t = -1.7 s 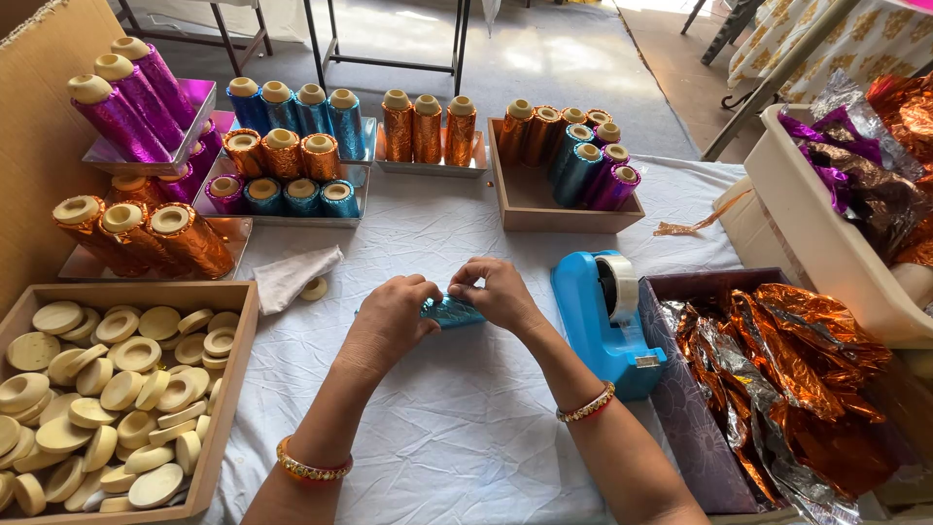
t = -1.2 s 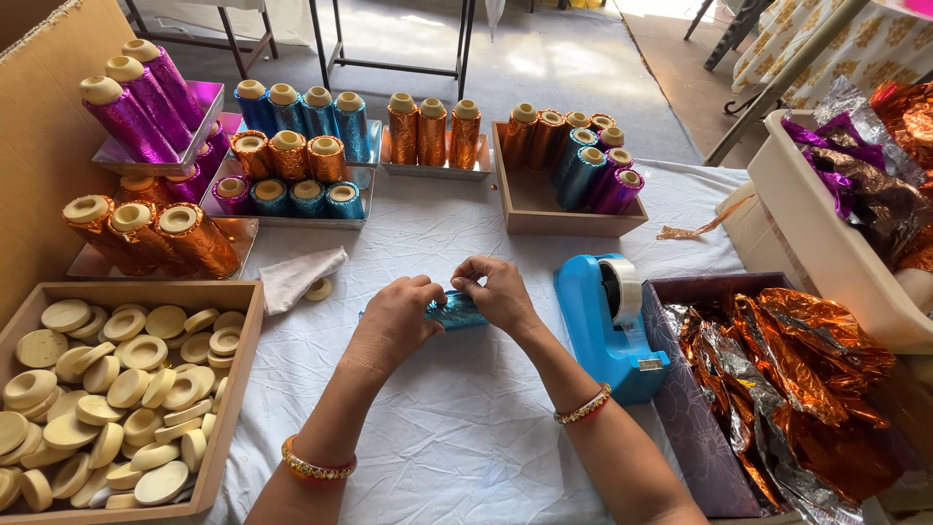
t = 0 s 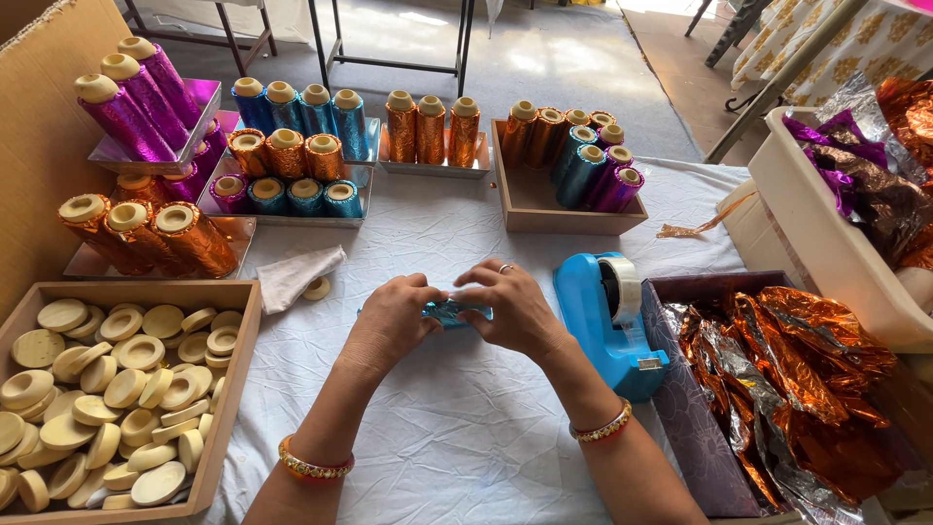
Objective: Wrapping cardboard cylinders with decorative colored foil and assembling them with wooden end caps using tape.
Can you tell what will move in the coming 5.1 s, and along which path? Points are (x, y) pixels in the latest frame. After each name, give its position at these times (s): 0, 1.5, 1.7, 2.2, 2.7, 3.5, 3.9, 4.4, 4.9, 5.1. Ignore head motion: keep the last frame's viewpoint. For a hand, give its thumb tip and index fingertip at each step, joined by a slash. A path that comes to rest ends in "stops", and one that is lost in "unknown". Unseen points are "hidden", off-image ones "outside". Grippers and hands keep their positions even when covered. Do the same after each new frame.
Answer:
blue foil-wrapped cylinder: (445, 312) (442, 277) (440, 278) (439, 286) stops
left hand: (438, 330)/(443, 300) (449, 286)/(429, 261) (446, 286)/(417, 252) (436, 285)/(434, 263) (438, 291)/(438, 284) (442, 283)/(425, 265) (442, 283)/(437, 275) (434, 285)/(432, 257) (442, 283)/(436, 268) (433, 270)/(424, 243)
right hand: (460, 318)/(452, 302) (450, 315)/(440, 274) (445, 302)/(466, 250) (448, 299)/(461, 266) (444, 299)/(457, 264) (435, 307)/(440, 284) (436, 302)/(443, 281) (429, 305)/(437, 282) (436, 300)/(439, 278) (436, 300)/(440, 280)

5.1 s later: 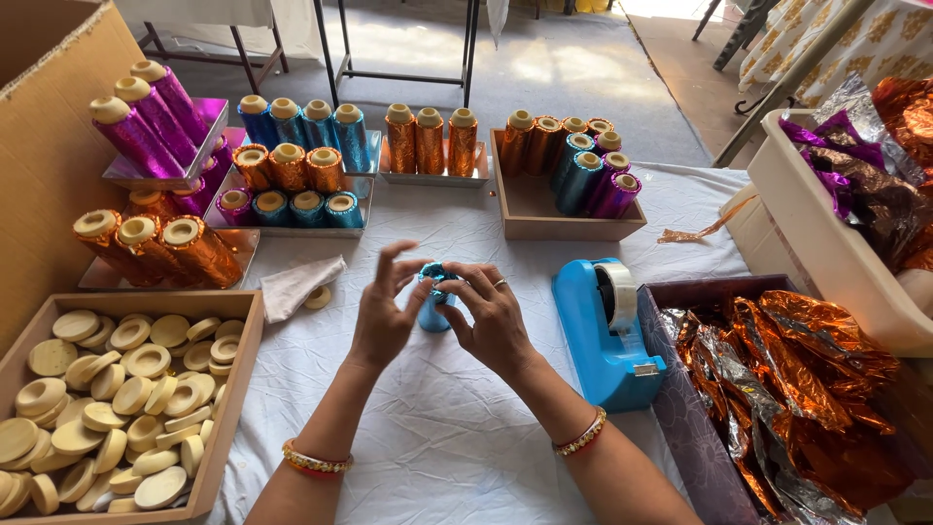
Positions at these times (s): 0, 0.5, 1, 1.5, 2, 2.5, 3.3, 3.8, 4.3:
left hand: (433, 278)/(424, 251) (433, 275)/(450, 267) (437, 271)/(448, 268) (427, 271)/(444, 274) (431, 270)/(447, 270) (420, 260)/(447, 268) (420, 265)/(450, 271) (417, 263)/(450, 270) (411, 261)/(449, 268)
right hand: (436, 307)/(440, 287) (438, 305)/(441, 290) (435, 306)/(443, 287) (434, 310)/(447, 282) (437, 308)/(442, 284) (439, 313)/(432, 280) (431, 313)/(449, 288) (425, 323)/(429, 287) (423, 324)/(428, 286)

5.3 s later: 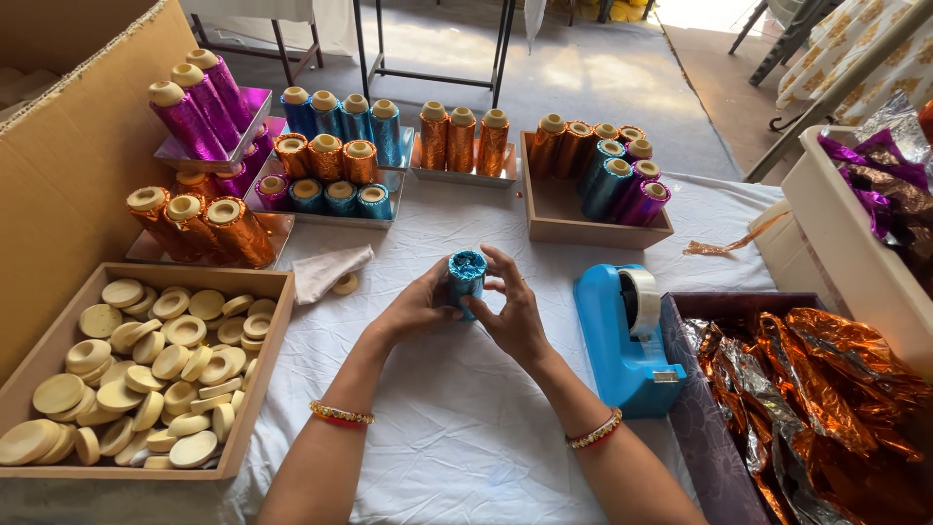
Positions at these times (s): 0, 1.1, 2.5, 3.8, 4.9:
blue foil-wrapped cylinder: (465, 284) (470, 285) (470, 285) (529, 257) (518, 257)
small white cloth: (328, 270) (374, 306) (407, 296) (382, 301) (428, 255)
round wooden end cap: (345, 283) (345, 283) (345, 283) (345, 283) (416, 248)
left hand: (459, 317)/(467, 255) (384, 247)/(382, 251) (406, 269)/(405, 266) (537, 281)/(519, 185) (417, 253)/(416, 239)
right hand: (463, 299)/(483, 246) (389, 316)/(377, 280) (395, 299)/(388, 292) (377, 318)/(376, 303) (427, 263)/(432, 232)

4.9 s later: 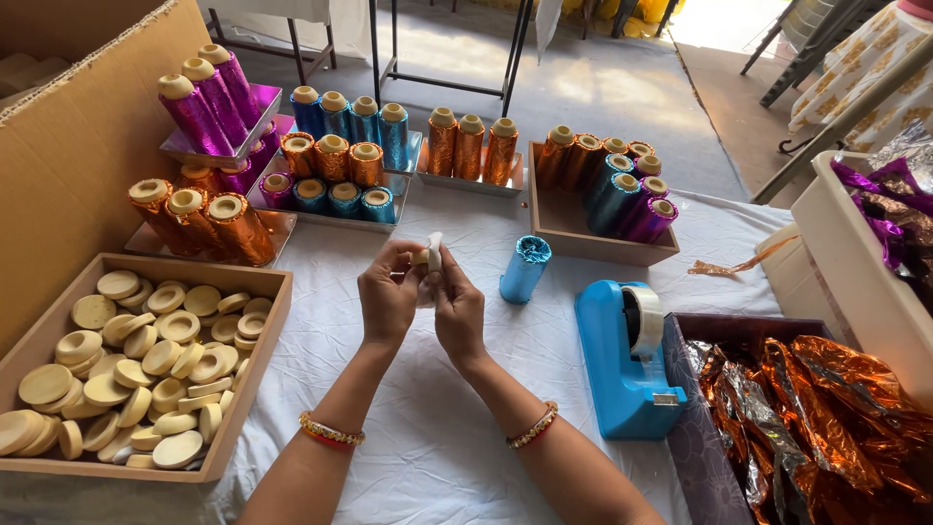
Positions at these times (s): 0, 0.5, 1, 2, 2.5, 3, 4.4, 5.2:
small white cloth: (433, 265) (436, 261) (430, 261) (438, 256) (444, 258) (437, 258) (410, 287) (410, 291)
round wooden end cap: (421, 258) (423, 258) (424, 260) (427, 262) (431, 263) (430, 265) hidden (402, 286)
left hand: (422, 263)/(422, 249) (428, 264)/(428, 244) (421, 266)/(423, 258) (431, 267)/(430, 263) (433, 272)/(434, 258) (431, 271)/(429, 259) (394, 254)/(419, 253) (400, 258)/(421, 227)
right hand: (431, 274)/(438, 242) (437, 274)/(440, 245) (435, 276)/(433, 249) (442, 272)/(439, 247) (442, 271)/(440, 248) (442, 273)/(438, 248) (406, 295)/(400, 279) (413, 298)/(405, 284)

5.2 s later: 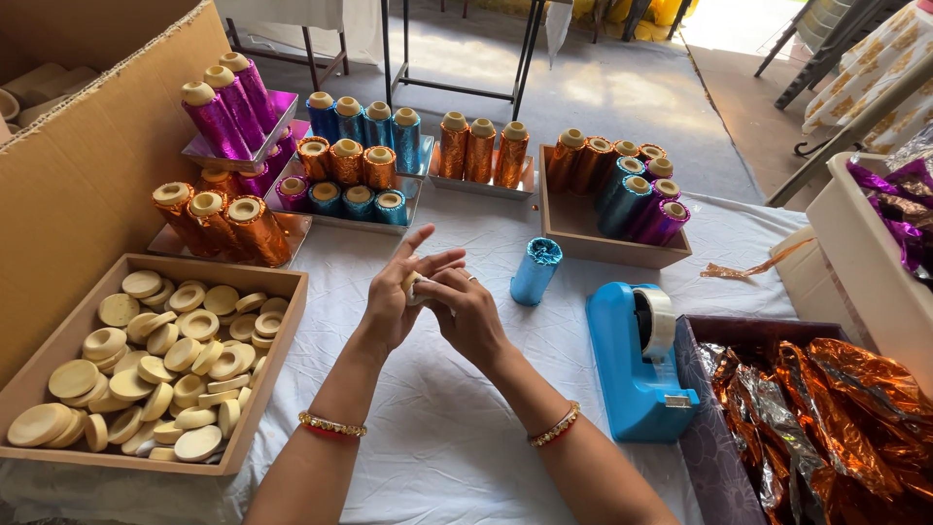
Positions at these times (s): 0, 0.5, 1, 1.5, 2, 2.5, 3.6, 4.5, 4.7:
small white cloth: (420, 290) (434, 276) (428, 300) (424, 294) (433, 277) (431, 274) (425, 286) (425, 282) (431, 280)
left hand: (411, 258)/(431, 227) (418, 263)/(428, 234) (403, 267)/(397, 212) (406, 262)/(387, 206) (408, 263)/(416, 221) (408, 249)/(434, 238) (407, 255)/(396, 227) (409, 258)/(408, 218) (414, 258)/(434, 236)

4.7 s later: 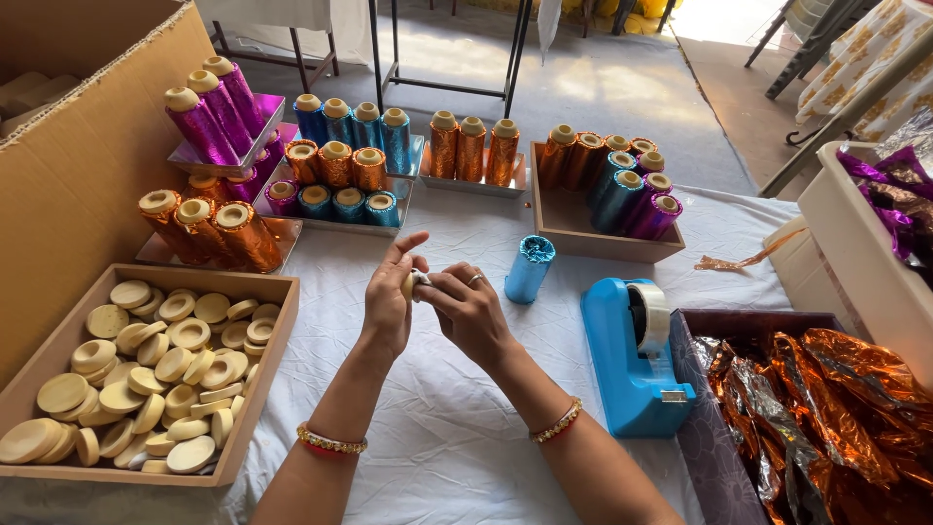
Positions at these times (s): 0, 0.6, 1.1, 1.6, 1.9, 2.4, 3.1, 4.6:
small white cloth: (421, 280) (429, 272) (464, 260) (417, 280) (412, 286) (431, 275) (425, 286) (445, 281)
round wooden end cap: (410, 284) hidden hidden hidden (407, 283) (419, 272) (413, 287) (433, 266)
left hand: (405, 259)/(424, 236) (419, 268)/(416, 246) (438, 316)/(460, 303) (397, 258)/(426, 242) (400, 269)/(395, 220) (408, 271)/(443, 248) (407, 269)/(416, 225) (436, 273)/(430, 262)
right hand: (428, 295)/(416, 290) (433, 284)/(430, 270) (458, 263)/(458, 246) (418, 294)/(415, 283) (412, 304)/(413, 288) (428, 290)/(423, 276) (425, 285)/(417, 262) (447, 270)/(443, 248)

